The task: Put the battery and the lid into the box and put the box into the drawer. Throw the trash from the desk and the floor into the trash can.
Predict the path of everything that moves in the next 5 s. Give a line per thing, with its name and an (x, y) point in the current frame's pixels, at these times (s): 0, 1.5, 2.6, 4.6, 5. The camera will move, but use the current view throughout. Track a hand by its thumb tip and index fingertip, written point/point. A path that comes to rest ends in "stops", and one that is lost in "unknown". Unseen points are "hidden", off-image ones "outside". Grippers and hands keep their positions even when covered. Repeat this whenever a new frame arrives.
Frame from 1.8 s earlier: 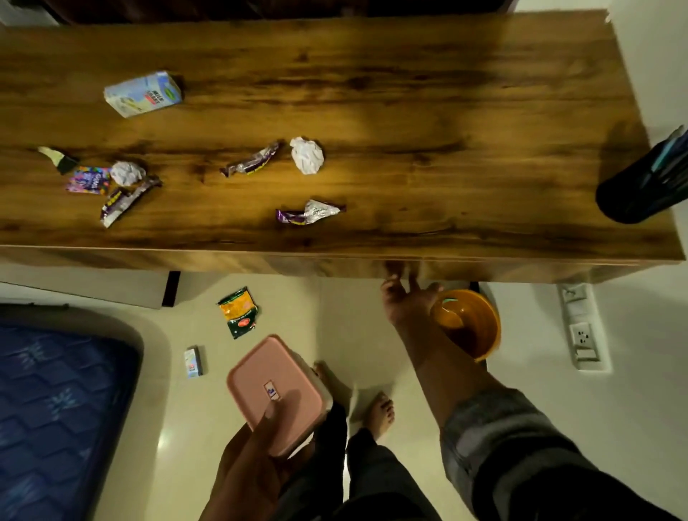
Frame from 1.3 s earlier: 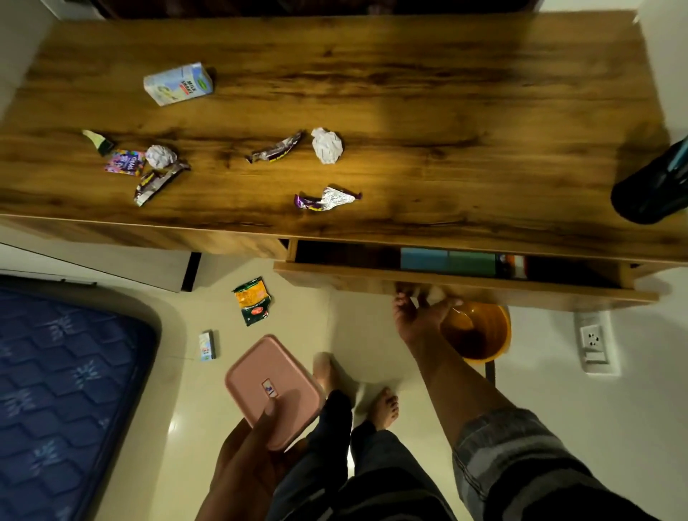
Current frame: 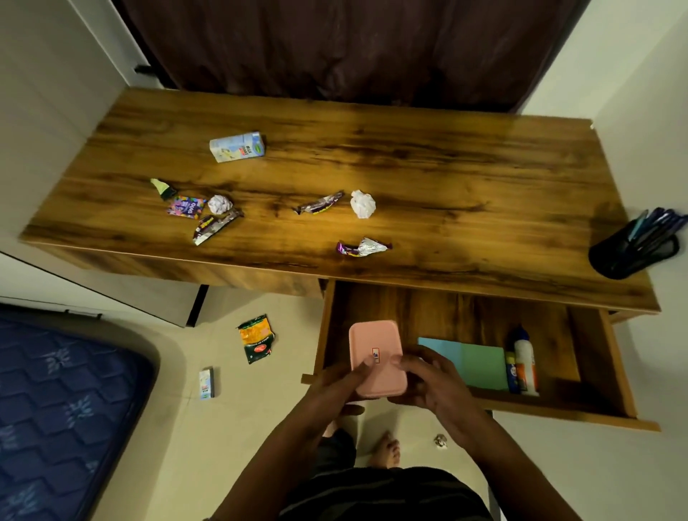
pink lidded box: (377, 358) (343, 336) (353, 317) hidden hidden
left hand: (373, 361)/(369, 359) (290, 336)/(299, 336) (289, 323)/(332, 357) unknown
right hand: (391, 363)/(394, 353) (354, 344)/(361, 343) (568, 367)/(505, 361) unknown

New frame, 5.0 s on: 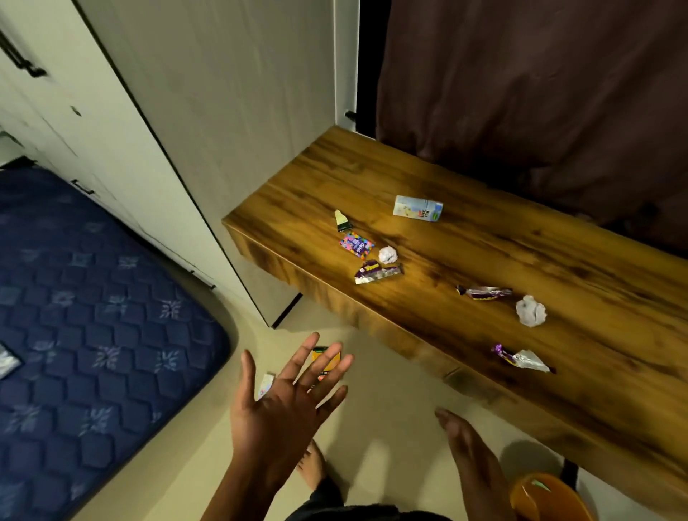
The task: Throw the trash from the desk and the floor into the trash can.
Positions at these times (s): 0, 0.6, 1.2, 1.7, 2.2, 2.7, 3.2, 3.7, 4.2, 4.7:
purple and yellow foil wrapper: (377, 273) (377, 273) (373, 270) (380, 277) (370, 266) (325, 251) (293, 262) (279, 263) (258, 266) (329, 281)
colorful candy packet: (357, 244) (357, 244) (357, 244) (357, 244) (353, 263) (316, 246) (279, 254) (266, 256) (242, 258) (322, 266)
small crumpled paper ball: (388, 255) (388, 255) (388, 255) (388, 255) (388, 255) (388, 255) (386, 255) (339, 231) (338, 228) (406, 317)
green and gold wrapper scrap: (342, 220) (342, 220) (342, 220) (342, 220) (342, 220) (342, 220) (342, 220) (341, 220) (346, 228) (420, 307)
left hand: (257, 347)/(319, 341) (301, 261)/(329, 270) (340, 257)/(342, 260) (345, 239)/(338, 249) (346, 253)/(346, 256) (307, 243)/(310, 246) (276, 255)/(274, 248) (264, 257)/(262, 249) (243, 264)/(240, 254) (316, 272)/(320, 262)
right hand: (475, 419)/(455, 407) (376, 307)/(383, 309) (364, 268)/(367, 275) (372, 273)/(377, 283) (369, 270)/(390, 249) (312, 246)/(335, 228) (368, 254)/(390, 232) (318, 223)/(347, 218) (316, 220)/(336, 224) (386, 301)/(405, 301)

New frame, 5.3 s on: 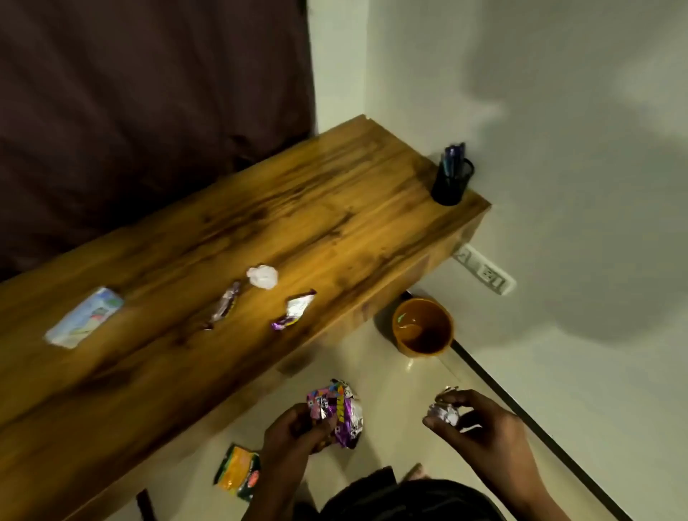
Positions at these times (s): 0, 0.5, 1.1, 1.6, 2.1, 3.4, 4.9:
purple and yellow foil wrapper: (346, 414) (439, 380) (426, 325) (422, 329) (424, 327) hidden hidden
colorful candy packet: (321, 403) (419, 368) (416, 316) (414, 322) (417, 319) hidden hidden
small crumpled paper ball: (443, 414) (512, 388) (481, 343) (450, 332) (434, 325) hidden hidden
long purple and silver wrapper: (224, 305) (224, 305) (224, 305) (224, 305) (224, 305) (224, 305) (216, 284)
larger crumpled paper ball: (262, 277) (262, 277) (262, 277) (262, 277) (262, 277) (262, 277) (282, 269)
left hand: (333, 428)/(329, 414) (430, 385)/(427, 376) (418, 327)/(419, 322) (417, 329)/(417, 328) (420, 326)/(416, 324) (412, 265)/(409, 267) (223, 303)/(208, 294)
right hand: (429, 428)/(441, 410) (505, 391)/(511, 376) (472, 341)/(476, 329) (445, 331)/(447, 324) (432, 327)/(434, 320) (423, 246)/(424, 231) (279, 272)/(284, 249)

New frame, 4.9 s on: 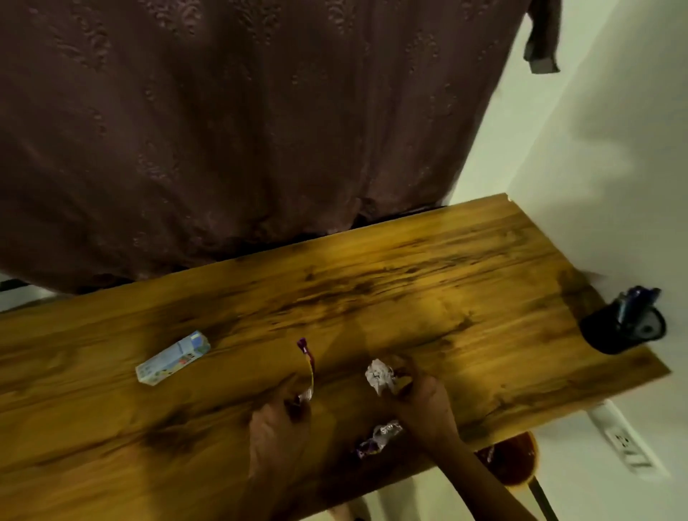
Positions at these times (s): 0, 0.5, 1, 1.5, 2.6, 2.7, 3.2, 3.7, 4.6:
long purple and silver wrapper: (307, 373) (519, 433) (604, 495) (559, 464) hidden hidden hidden hidden hidden
larger crumpled paper ball: (381, 376) (531, 448) outside (534, 502) (497, 446) stops
silver wrapper with purple tip: (380, 438) (380, 438) (380, 438) (380, 438) (380, 438) (380, 438) (380, 438) (364, 447) (449, 424)
light blue milkshake carton: (172, 358) (172, 358) (172, 358) (172, 358) (172, 358) (172, 358) (172, 358) (172, 358) (289, 381)
left hand: (311, 407)/(298, 388) (500, 469)/(504, 444) outside/(583, 510) (538, 474)/(540, 470) (539, 515)/(541, 506) outside/(573, 519) (438, 473)/(440, 460) (224, 444)/(218, 431) (289, 376)/(279, 366)
right hand: (382, 392)/(392, 360) (555, 469)/(572, 456) outside (573, 500)/(579, 503) (608, 501)/(599, 500) (617, 488)/(607, 490) (486, 470)/(487, 441) (395, 517)/(372, 467) (446, 442)/(445, 430)

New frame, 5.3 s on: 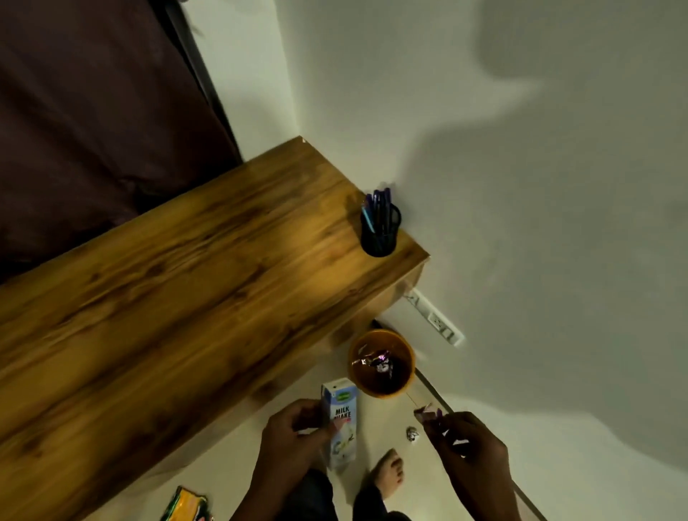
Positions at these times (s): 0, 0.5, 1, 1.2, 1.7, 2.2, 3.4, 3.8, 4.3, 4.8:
silver wrapper with purple tip: (427, 415) (441, 417) (406, 386) (406, 381) (386, 375) hidden hidden hidden hidden hidden
light blue milkshake carton: (341, 421) (365, 418) (357, 384) (362, 375) (366, 366) (376, 363) (376, 363) (376, 363) hidden hidden
left hand: (340, 430)/(332, 415) (372, 408)/(367, 406) (363, 383)/(357, 380) (371, 374)/(361, 372) (374, 360)/(346, 361) (362, 382)/(346, 385) (194, 484)/(197, 476) outside outside outside
right hand: (426, 433)/(429, 436) (438, 419)/(443, 420) (409, 386)/(410, 382) (405, 376)/(407, 376) (387, 375)/(399, 365) (391, 393)/(398, 386) (177, 453)/(188, 419) outside outside outside

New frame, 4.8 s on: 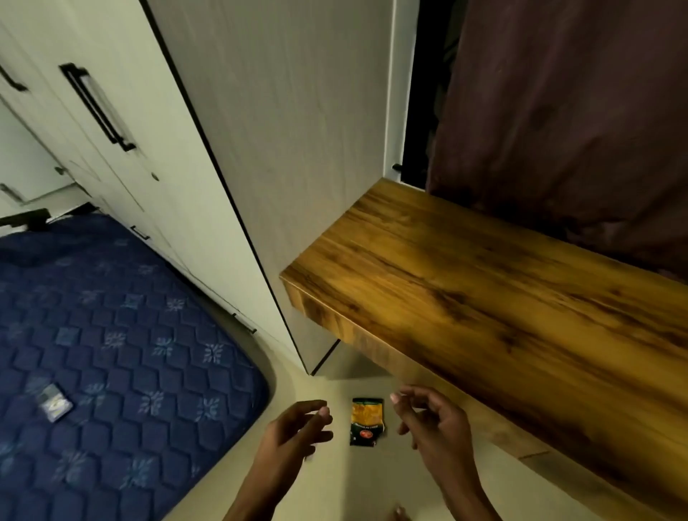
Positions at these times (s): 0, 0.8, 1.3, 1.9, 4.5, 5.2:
light blue milkshake carton: (304, 439) (304, 439) (304, 439) (304, 439) hidden outside
orange and green snack packet: (367, 421) (367, 421) (367, 421) (368, 421) hidden outside
left hand: (328, 410)/(330, 405) (290, 431)/(294, 434) (291, 460)/(291, 462) (302, 452)/(289, 442) unknown
right hand: (393, 401)/(396, 396) (361, 427)/(365, 421) (354, 429)/(358, 426) (361, 433)/(375, 428) unknown

